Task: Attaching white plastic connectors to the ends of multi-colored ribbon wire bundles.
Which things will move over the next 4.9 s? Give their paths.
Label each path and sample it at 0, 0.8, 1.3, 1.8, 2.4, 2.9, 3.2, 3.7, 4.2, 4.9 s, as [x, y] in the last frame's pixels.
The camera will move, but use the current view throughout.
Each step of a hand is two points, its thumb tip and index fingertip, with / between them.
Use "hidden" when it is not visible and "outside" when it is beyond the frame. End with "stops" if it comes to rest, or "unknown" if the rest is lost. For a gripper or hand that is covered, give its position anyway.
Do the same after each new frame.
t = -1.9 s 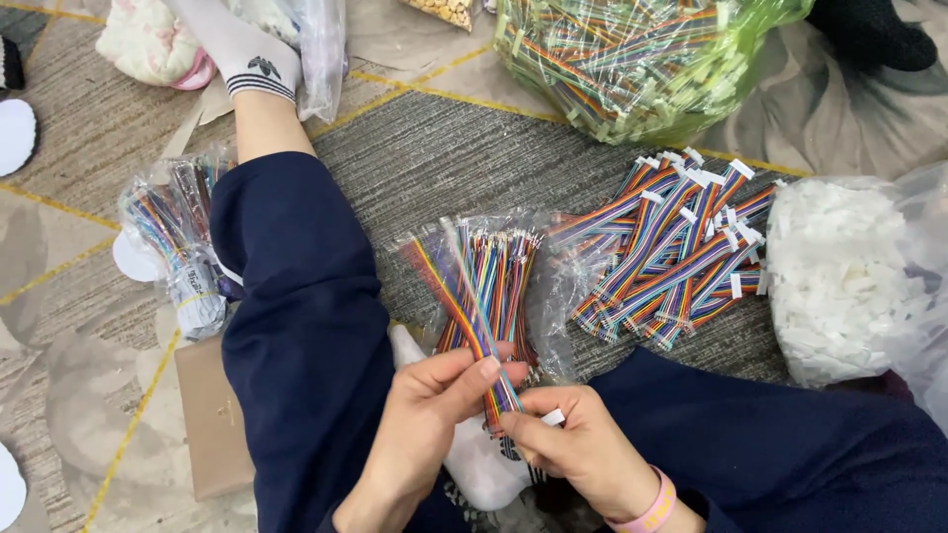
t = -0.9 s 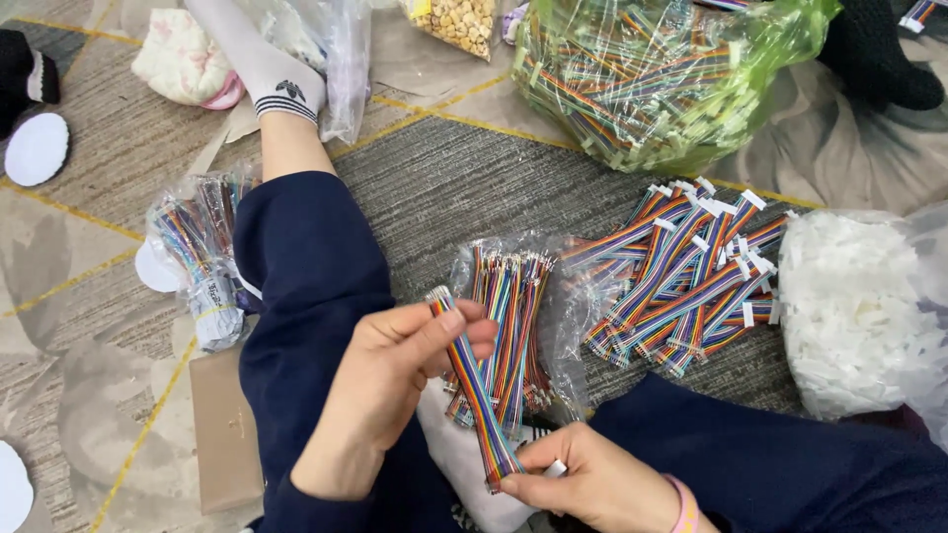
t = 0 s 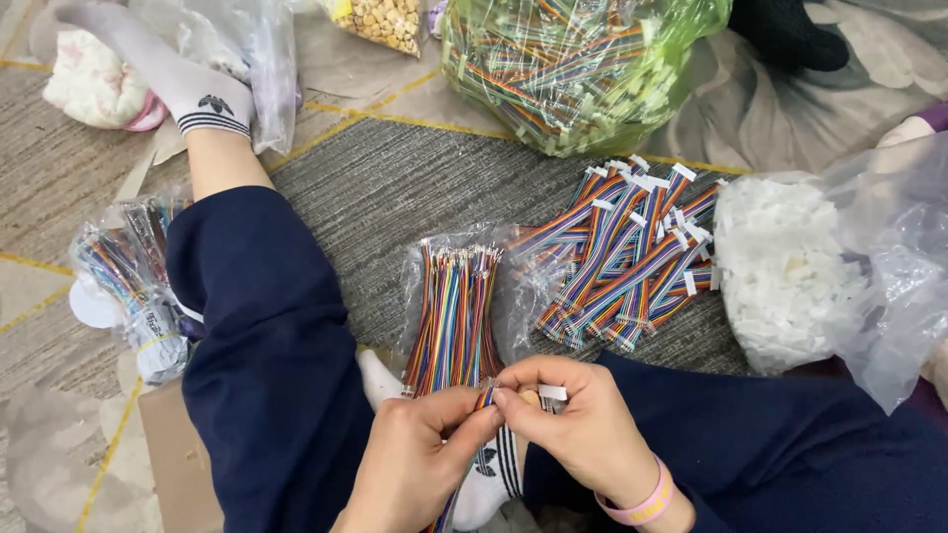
rainbow ribbon cable: [462, 466] [482, 476] [482, 478] [475, 480] [477, 484] [475, 482] [473, 478] [480, 482] [467, 464] [469, 445]
handful of white connectors: [551, 397] [549, 385] [551, 386] [553, 394] [550, 389] [551, 383] [552, 389] [560, 392] [566, 385] [559, 381]
left hand: [490, 419]/[488, 429] [506, 427]/[517, 439] [504, 423]/[516, 429] [503, 428]/[508, 443] [508, 429]/[518, 436] [502, 426]/[511, 433] [503, 424]/[512, 434] [503, 425]/[515, 431] [503, 404]/[517, 414] [503, 397]/[516, 407]
right hand: [506, 405]/[498, 397] [514, 405]/[501, 398] [514, 407]/[505, 397] [512, 413]/[509, 406] [513, 407]/[511, 402] [514, 394]/[505, 398] [511, 400]/[501, 399] [512, 383]/[486, 404] [513, 378]/[499, 383] [518, 365]/[499, 380]

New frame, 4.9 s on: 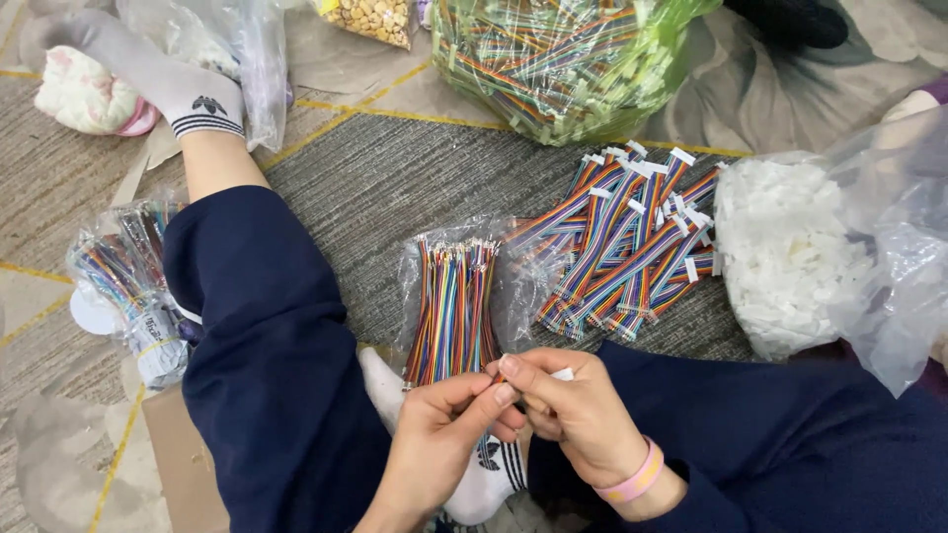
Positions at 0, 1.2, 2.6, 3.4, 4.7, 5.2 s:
rainbow ribbon cable: [471, 441] [442, 426] [439, 427] [436, 457] [420, 459] [424, 447]
handful of white connectors: [561, 376] [552, 418] [543, 410] [550, 413] [561, 411] [564, 411]
white plastic connector: hidden [533, 376] [510, 382] [504, 410] [511, 414] [506, 405]
left hand: [505, 393]/[519, 403] [486, 387]/[504, 387] [483, 395]/[499, 403] [492, 437]/[503, 453] [481, 441]/[482, 463] [480, 434]/[476, 454]
right hand: [520, 360]/[501, 376] [516, 385]/[503, 379] [526, 385]/[499, 383] [521, 424]/[499, 405] [527, 421]/[512, 415] [524, 416]/[509, 410]

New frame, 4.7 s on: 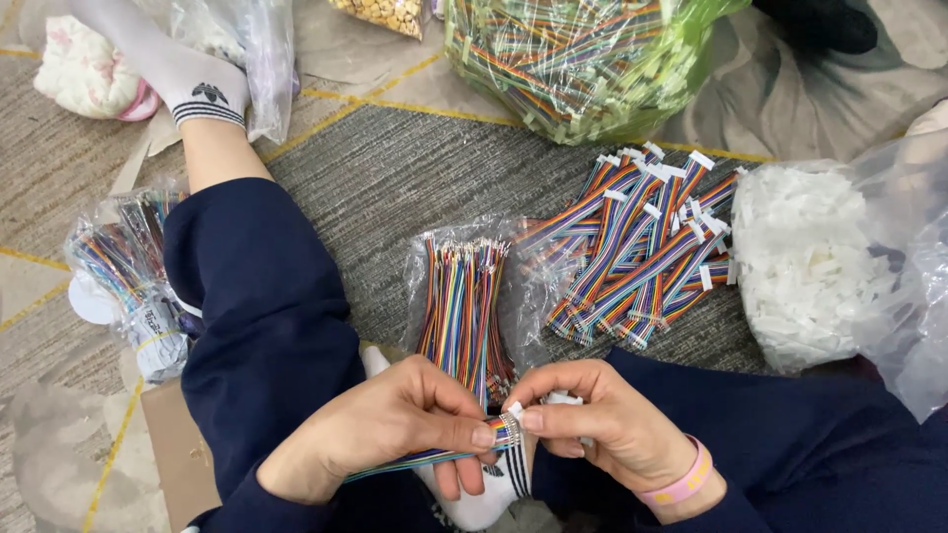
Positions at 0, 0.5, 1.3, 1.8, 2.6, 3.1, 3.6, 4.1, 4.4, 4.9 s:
rainbow ribbon cable: [422, 457] [427, 445] [425, 447] [422, 438] [415, 429] [403, 432] [396, 429] [393, 428] [393, 430] [397, 419]
handful of white connectors: [567, 412] [570, 411] [564, 415] [555, 406] [549, 401] [552, 397] [556, 395] stops
white plastic connector: [515, 413] [511, 403] [507, 415] [505, 409] [500, 394] [500, 392] [507, 392] stops
left hand: [486, 441]/[487, 463] [485, 433]/[480, 453] [481, 435]/[478, 450] [481, 431]/[475, 444] [473, 429]/[478, 443] [480, 406]/[489, 417] [474, 401]/[477, 425] [474, 399]/[470, 411] [481, 397]/[466, 419] [483, 408]/[471, 435]
right hand: [532, 421]/[516, 414] [529, 415]/[514, 408] [523, 425]/[511, 415] [519, 416]/[509, 408] [505, 407]/[499, 402] [510, 403]/[500, 399] [516, 405]/[507, 400] [514, 405]/[507, 398] stops

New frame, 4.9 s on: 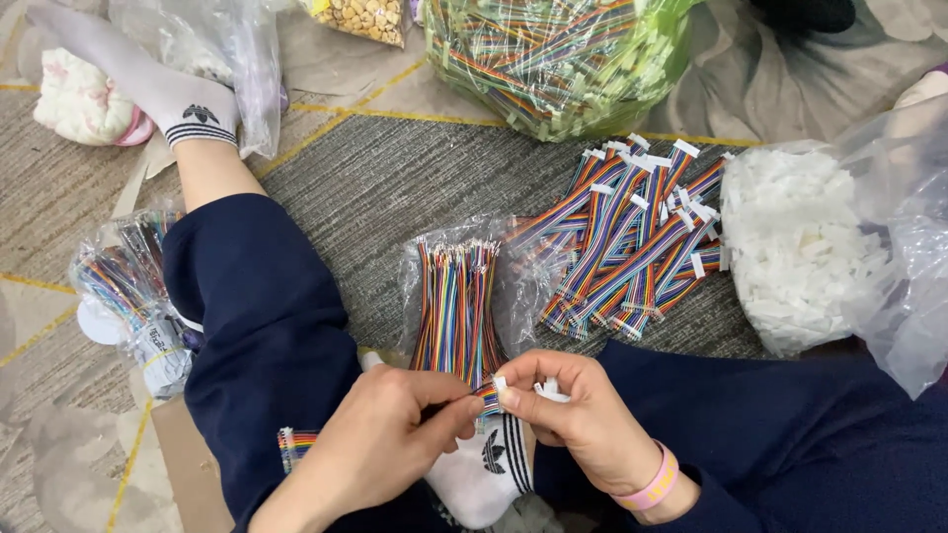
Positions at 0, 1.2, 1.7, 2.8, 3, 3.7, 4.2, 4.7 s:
rainbow ribbon cable: [388, 425] [378, 430] [382, 429] [386, 445] [433, 404] [643, 270] stops
handful of white connectors: [551, 391] [542, 400] [540, 398] [540, 399] [583, 369] [645, 328] [603, 341] hidden
white plastic connector: [499, 386] [490, 397] [494, 396] [485, 394] [510, 360] [673, 204] stops
left hand: [471, 409]/[461, 436] [468, 413]/[460, 440] [472, 412]/[460, 442] [478, 418]/[471, 425] [481, 420]/[491, 413] [668, 369]/[640, 269] [461, 390]/[433, 352] [475, 409]/[448, 422]
right hand: [506, 397]/[502, 396] [498, 409]/[497, 406] [498, 409]/[499, 406] [504, 403]/[497, 396] [538, 375]/[528, 370] [672, 286]/[630, 275] [620, 310]/[592, 296] [515, 414]/[527, 430]

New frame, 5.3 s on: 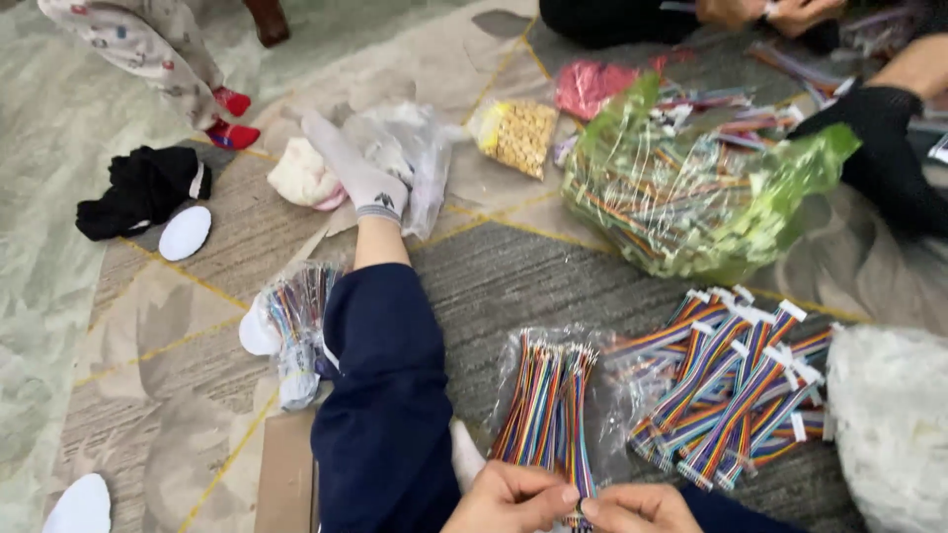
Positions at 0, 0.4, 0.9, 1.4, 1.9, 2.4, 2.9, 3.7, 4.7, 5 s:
rainbow ribbon cable: [578, 437] [556, 424] [547, 411] [553, 412] [539, 420] [535, 435] outside outside [539, 531] [532, 523]
handful of white connectors: hidden hidden hidden [626, 517] [627, 519] [618, 531] hidden hidden [627, 485] outside
left hand: [565, 504]/[567, 516] [542, 475]/[584, 496] [566, 483]/[585, 485] [579, 494]/[596, 489] [563, 461]/[581, 455] [524, 412]/[543, 407] [578, 481]/[592, 495] [608, 513]/[616, 529] [583, 508]/[599, 512] [575, 502]/[590, 508]
right hand: [596, 514]/[587, 522] [599, 509]/[587, 506] [581, 519]/[576, 528] [587, 524]/[575, 523] [586, 524]/[576, 527] outside [615, 485]/[587, 480] [616, 490]/[595, 489] [616, 479]/[589, 456] [604, 495]/[585, 484]

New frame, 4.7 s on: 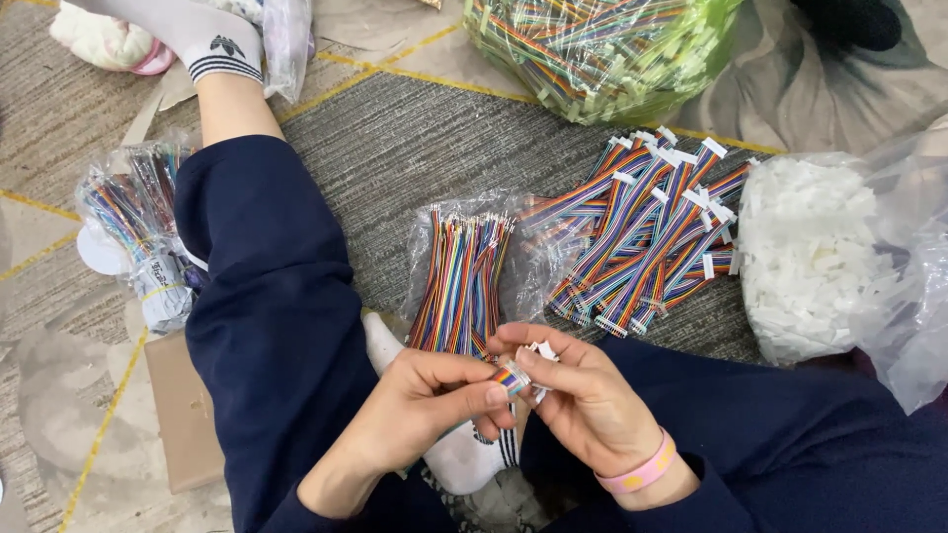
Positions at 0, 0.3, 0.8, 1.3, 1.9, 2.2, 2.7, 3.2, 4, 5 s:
rainbow ribbon cable: [452, 422] [443, 417] [432, 420] [421, 419] [418, 423] [418, 425] [416, 418] [416, 417] [414, 408] [418, 408]
handful of white connectors: [542, 360] [538, 406] [546, 403] [563, 400] [562, 400] [559, 398] [556, 395] [553, 381] [546, 376] [544, 378]
white plastic connector: hidden hidden [521, 389] [515, 388] [514, 391] [511, 389] [506, 388] [504, 387] [499, 374] [499, 378]
left hand: [495, 393]/[512, 393] [485, 390]/[502, 391] [488, 407]/[503, 411] [483, 412]/[484, 425] [476, 417]/[477, 433] [475, 419]/[477, 434] [476, 408]/[475, 426] [474, 409]/[468, 423] [483, 395]/[478, 418] [470, 381]/[461, 415]
right hand: [530, 357]/[503, 338] [519, 373]/[500, 366] [519, 396]/[505, 387] [531, 395]/[510, 384] [529, 401]/[507, 388] [526, 398]/[505, 386] [521, 397]/[501, 385] [518, 395]/[502, 383] [507, 387]/[499, 379] [507, 388]/[499, 382]

